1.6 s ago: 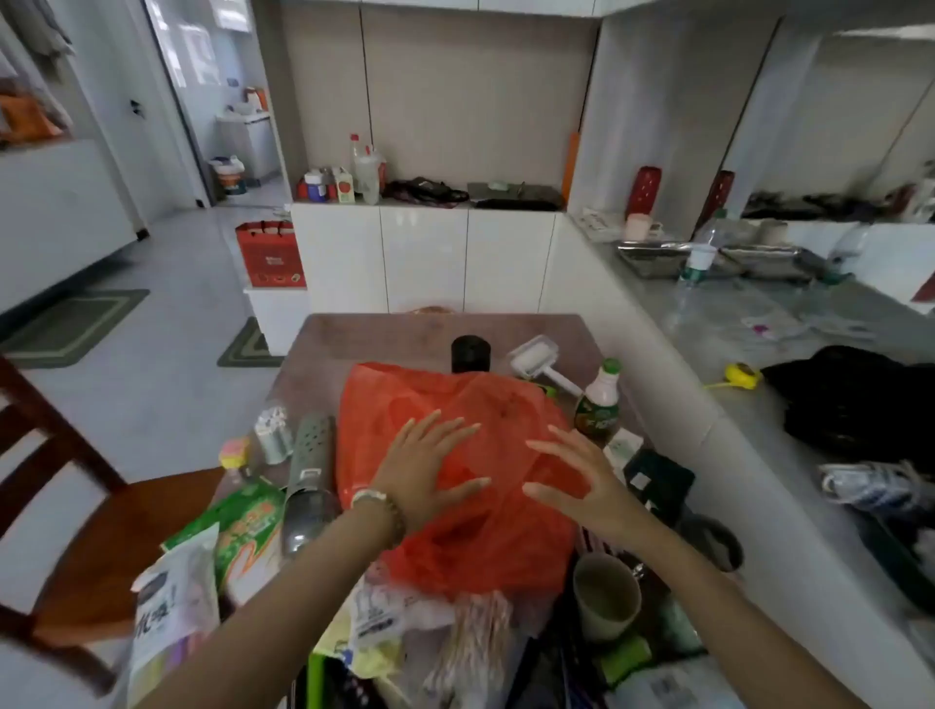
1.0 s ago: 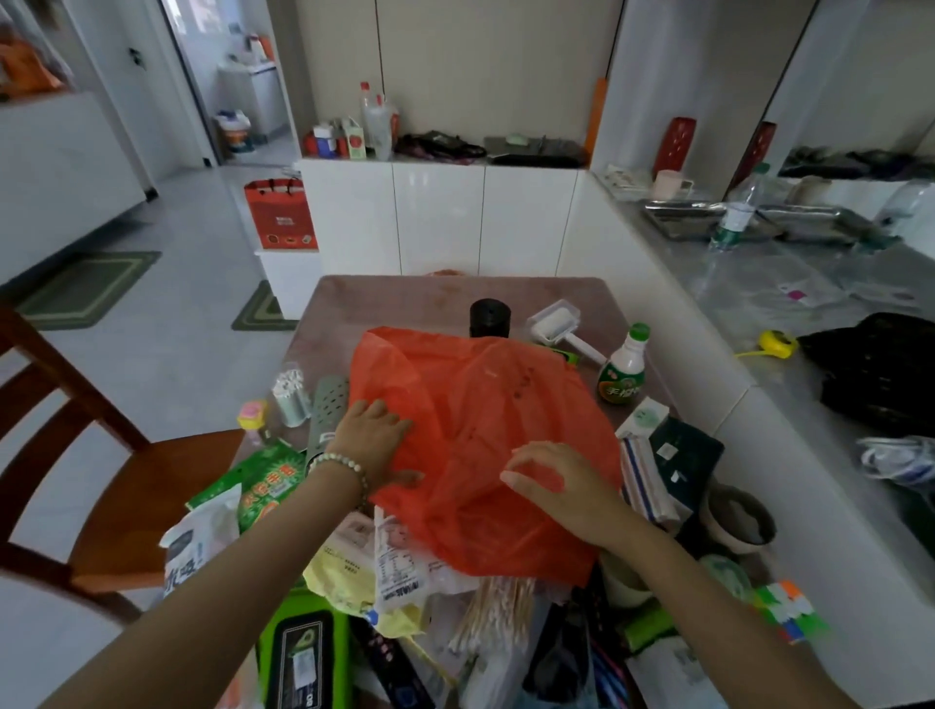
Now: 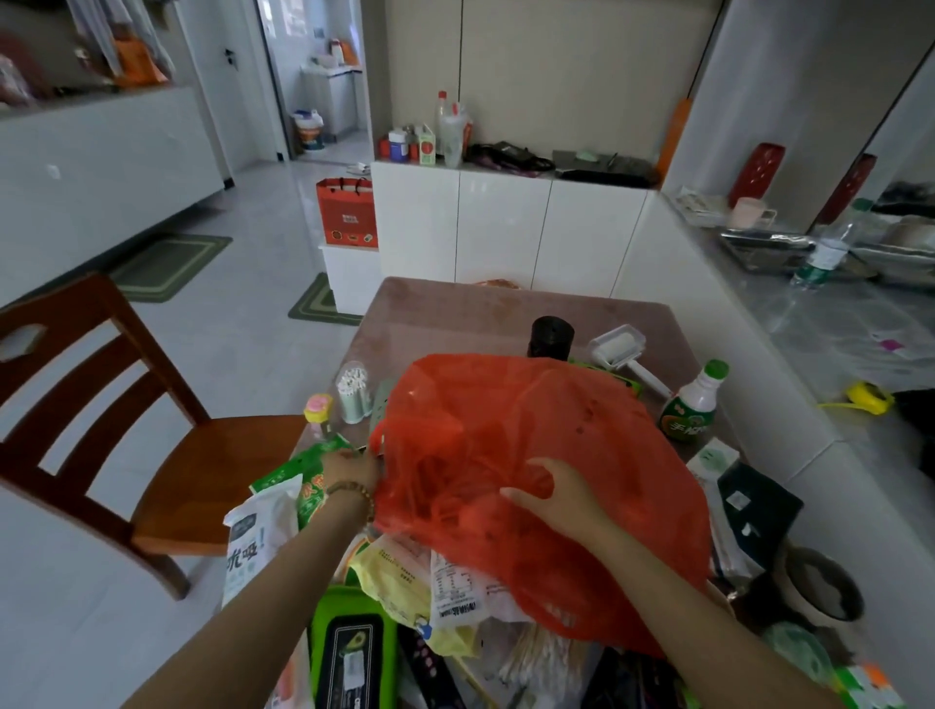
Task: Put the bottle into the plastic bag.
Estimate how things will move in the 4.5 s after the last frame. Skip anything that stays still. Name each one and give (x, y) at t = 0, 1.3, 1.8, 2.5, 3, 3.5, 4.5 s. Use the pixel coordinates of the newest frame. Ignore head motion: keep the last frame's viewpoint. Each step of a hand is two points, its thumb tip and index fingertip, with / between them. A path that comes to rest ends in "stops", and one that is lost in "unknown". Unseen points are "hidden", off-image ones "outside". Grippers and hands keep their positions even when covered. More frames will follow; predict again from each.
red plastic bag: (541, 475) (536, 472) (552, 478) (581, 441) (603, 436) (590, 446) (548, 460)
white bottle with green cap: (692, 403) (692, 403) (692, 403) (692, 403) (700, 393) (743, 342) (602, 445)
left hand: (371, 443)/(372, 457) (539, 489)/(538, 448) (570, 403)/(550, 390) (595, 338)/(575, 362) (600, 343)/(591, 372) (589, 346)/(578, 374) (557, 379)/(559, 371)
right hand: (499, 489)/(524, 463) (548, 511)/(600, 520) (702, 397)/(763, 410) (721, 364)/(727, 371) (707, 368)/(721, 357) (777, 308)/(786, 304) (605, 423)/(619, 418)

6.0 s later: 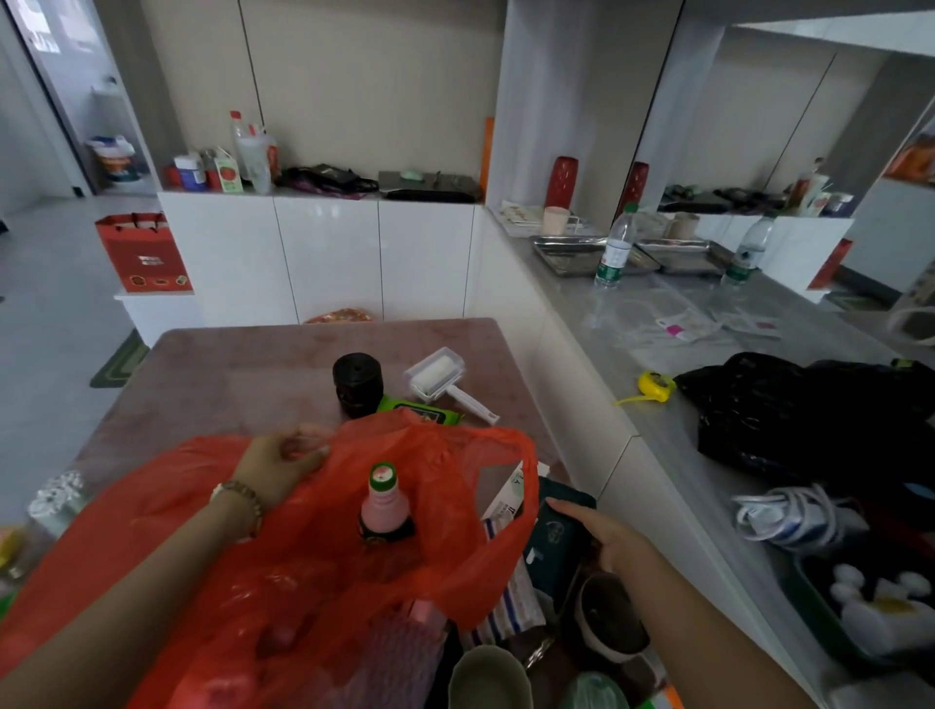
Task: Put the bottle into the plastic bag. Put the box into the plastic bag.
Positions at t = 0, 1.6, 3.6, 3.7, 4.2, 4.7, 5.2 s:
red plastic bag: (307, 556) (273, 585) (267, 541) (267, 541) (267, 541) (225, 588) (291, 601)
dark green box: (555, 537) (269, 500) stops
blue and white striped sponge cloth: (504, 599) (504, 599) (588, 322) (588, 291) (441, 342) (262, 601) (324, 481)
long pale green wrap box: (511, 497) (511, 497) (554, 439) (553, 428) (491, 534) (410, 636) (285, 528)
left hand: (323, 451)/(326, 439) (320, 459)/(321, 444) (571, 319)/(564, 312) (564, 278)/(557, 271) (309, 461)/(309, 415) (160, 478)/(159, 479) (139, 475)/(142, 488)
right hand: (539, 505)/(546, 524) (517, 529)/(517, 533) (581, 321)/(597, 308) (568, 296)/(577, 271) (433, 347)/(424, 350) (277, 600)/(288, 620) (316, 454)/(325, 470)

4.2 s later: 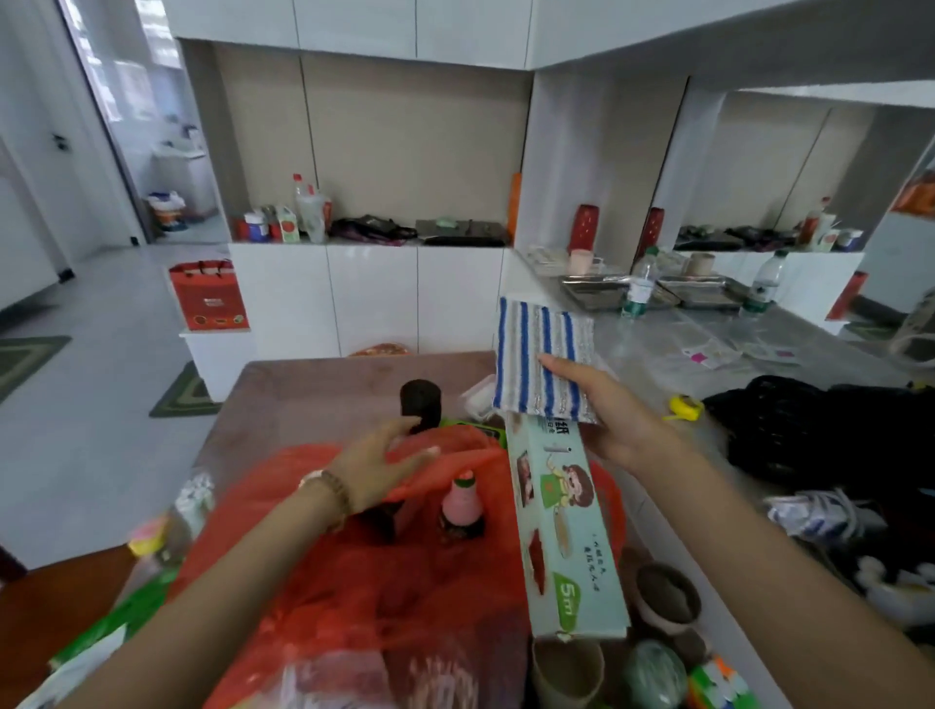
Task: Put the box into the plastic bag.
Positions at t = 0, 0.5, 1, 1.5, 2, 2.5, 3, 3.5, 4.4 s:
red plastic bag: (387, 563) (359, 557) (417, 567) (410, 572) (430, 520) (431, 511) (422, 507) (430, 545) (425, 551)
blue and white striped sponge cloth: (545, 360) (431, 538) (432, 475) (405, 536) stops
long pale green wrap box: (562, 519) (497, 607) (368, 530) (395, 504) stops
white lint roller: (481, 396) (481, 396) (481, 396) (481, 396) (481, 396) (486, 400) (496, 380) (477, 349) (355, 600)
left hand: (434, 452)/(423, 420) (310, 469)/(303, 472) (298, 466)/(296, 477) (319, 461)/(318, 471) (415, 389)/(410, 396) (460, 415)/(439, 434) (464, 402)/(449, 412) (388, 507)/(378, 456) (250, 490)/(247, 508)
right hand: (534, 364)/(521, 368) (428, 546)/(424, 571) (414, 457)/(416, 473) (375, 530)/(376, 524) (492, 367)/(489, 360) (513, 422)/(526, 419) (518, 412)/(521, 411) (515, 391)/(515, 407) (426, 627)/(423, 629)

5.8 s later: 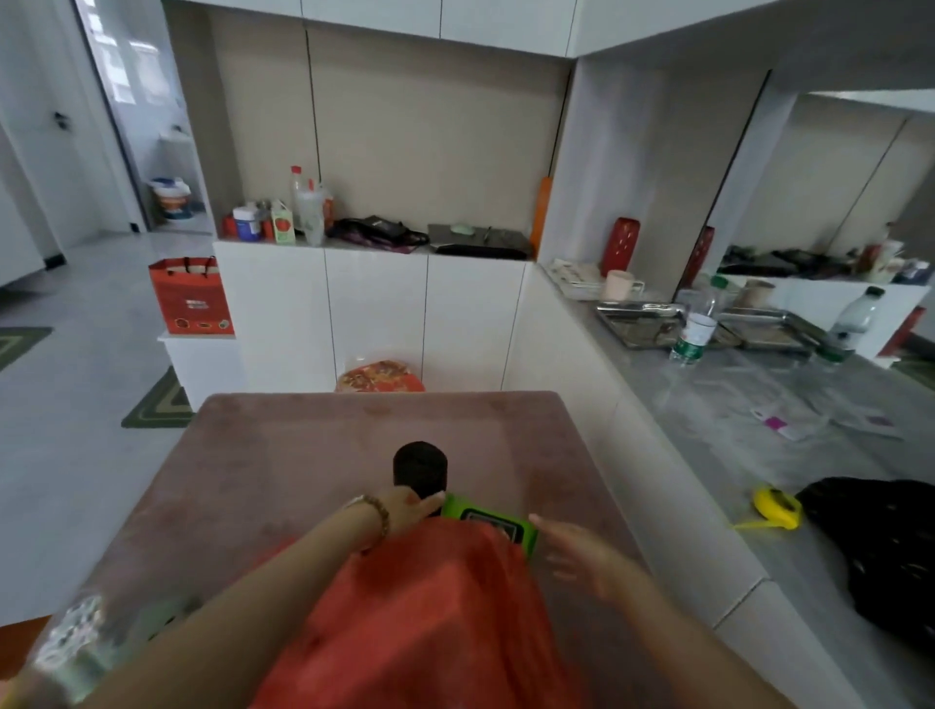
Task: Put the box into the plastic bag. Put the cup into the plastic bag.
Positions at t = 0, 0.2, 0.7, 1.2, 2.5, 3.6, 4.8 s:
red plastic bag: (424, 621) (424, 612) (416, 615) (416, 615) outside (423, 562) outside
green wet wipes pack: (489, 525) (494, 525) (539, 469) (514, 497) outside stops
black roll of trash bags: (419, 468) (419, 468) (419, 468) (419, 468) (419, 468) (428, 457) outside
left hand: (444, 491)/(417, 526) (462, 493)/(434, 526) (515, 460)/(505, 457) (388, 526)/(416, 483) (242, 583)/(220, 612) (427, 438)/(406, 435) outside
right hand: (527, 520)/(532, 528) (514, 536)/(522, 558) (554, 455)/(553, 453) (555, 506)/(526, 492) outside (426, 470)/(441, 435) outside

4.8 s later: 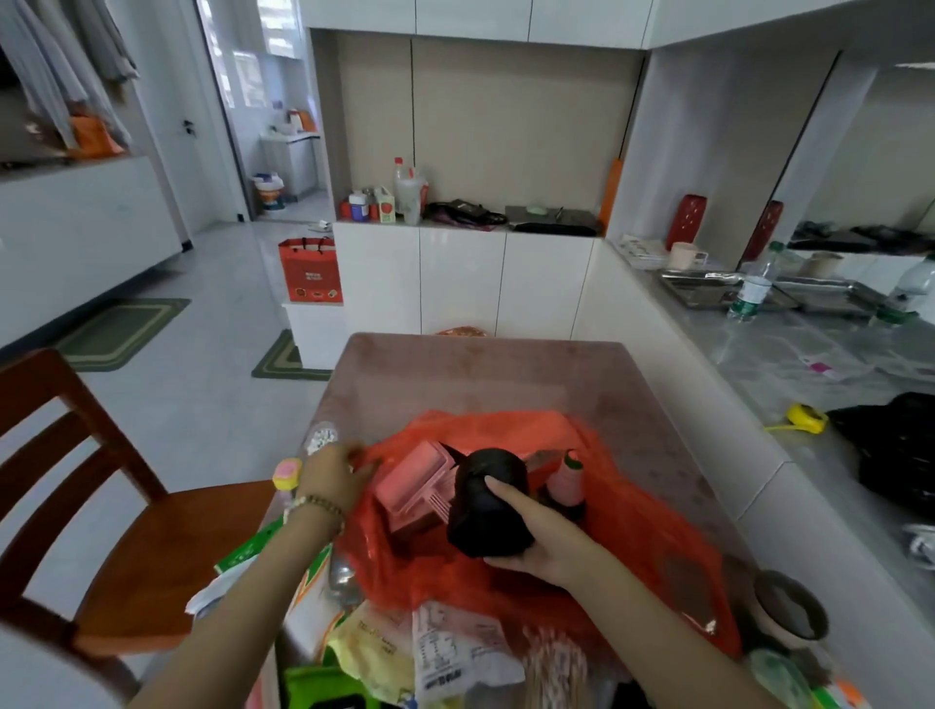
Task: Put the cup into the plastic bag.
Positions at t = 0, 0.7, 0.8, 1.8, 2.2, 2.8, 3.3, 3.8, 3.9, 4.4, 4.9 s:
red plastic bag: (533, 526) (519, 531) (515, 530) (467, 506) (467, 506) (550, 523) (541, 512) (551, 525) (555, 526) (514, 517) (514, 517)
black roll of trash bags: (489, 503) (416, 522) stops
brown cup: (786, 610) (786, 610) (789, 604) (809, 564) (652, 523) hidden hidden (494, 500) stops
Rubik's cube: (839, 696) (839, 696) (839, 696) (894, 682) (809, 540) (484, 522) (484, 472) (564, 502) (561, 512) (624, 538) hidden
left hand: (376, 460)/(368, 467) (487, 481)/(470, 456) (543, 478)/(528, 446) (844, 609)/(817, 540) (691, 482)/(668, 472) (366, 508)/(354, 502) (394, 418)/(385, 461) (440, 439)/(432, 469) (454, 441)/(435, 461) (717, 612)/(700, 608) (696, 703)/(694, 598)
right hand: (478, 480)/(480, 491) (630, 524)/(615, 504) (704, 523)/(690, 503) (881, 687)/(887, 684) (834, 545)/(765, 530) (485, 509)/(478, 504) (480, 472)/(496, 457) (555, 523)/(572, 503) (567, 523)/(583, 493) (839, 632)/(837, 617) (737, 700)/(779, 656)

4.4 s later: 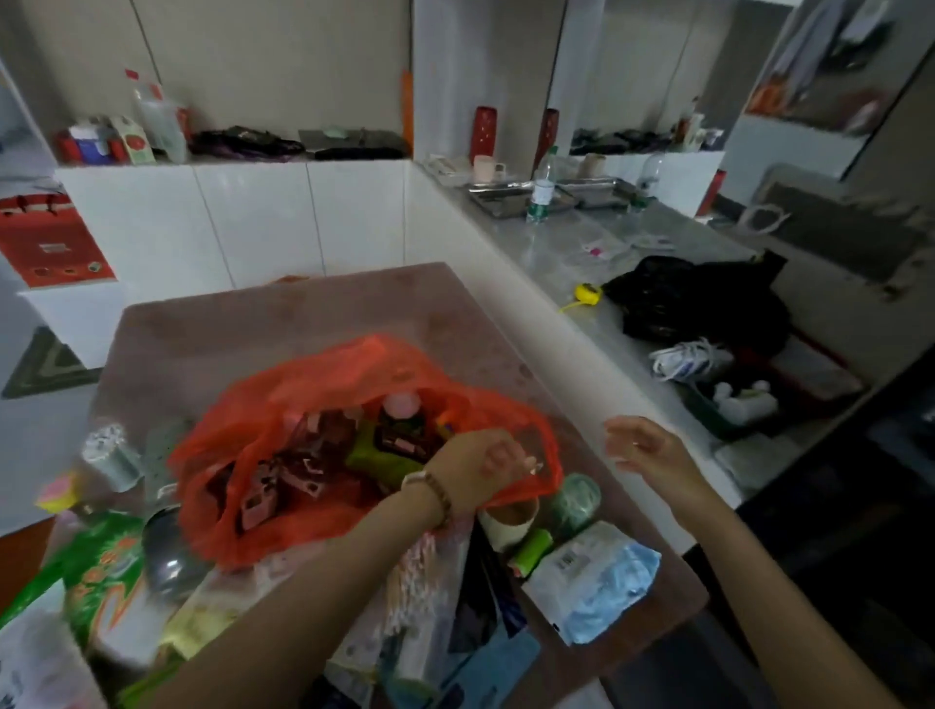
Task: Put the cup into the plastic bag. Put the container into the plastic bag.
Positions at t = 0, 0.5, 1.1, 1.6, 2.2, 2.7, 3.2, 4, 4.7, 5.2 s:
red plastic bag: (343, 446) (343, 446) (343, 446) (319, 430) (357, 429) (308, 424) (311, 412) (314, 418) (338, 406) (338, 406)
cream mug: (508, 519) (514, 508) (527, 464) (364, 460) (278, 451) (272, 319) (281, 340) stops
pale green roll of trash bags: (573, 503) (579, 499) (605, 443) (431, 429) (327, 429) (259, 364) (284, 370) (281, 382) stops
left hand: (520, 458)/(510, 461) (530, 534)/(521, 458) (537, 465)/(533, 425) (313, 393)/(305, 376) (170, 375)/(195, 421) (92, 324)/(108, 359) (91, 340)/(108, 373) (114, 352)/(135, 384) outside/(16, 484) (73, 508)/(30, 492)
right hand: (602, 440)/(602, 431) (559, 519)/(584, 477) (620, 428)/(592, 420) (446, 411)/(410, 413) (312, 409)/(299, 412) (245, 365)/(260, 342) (267, 392)/(281, 351) (273, 408)/(270, 366) (97, 549)/(73, 563) (64, 449)/(124, 410)

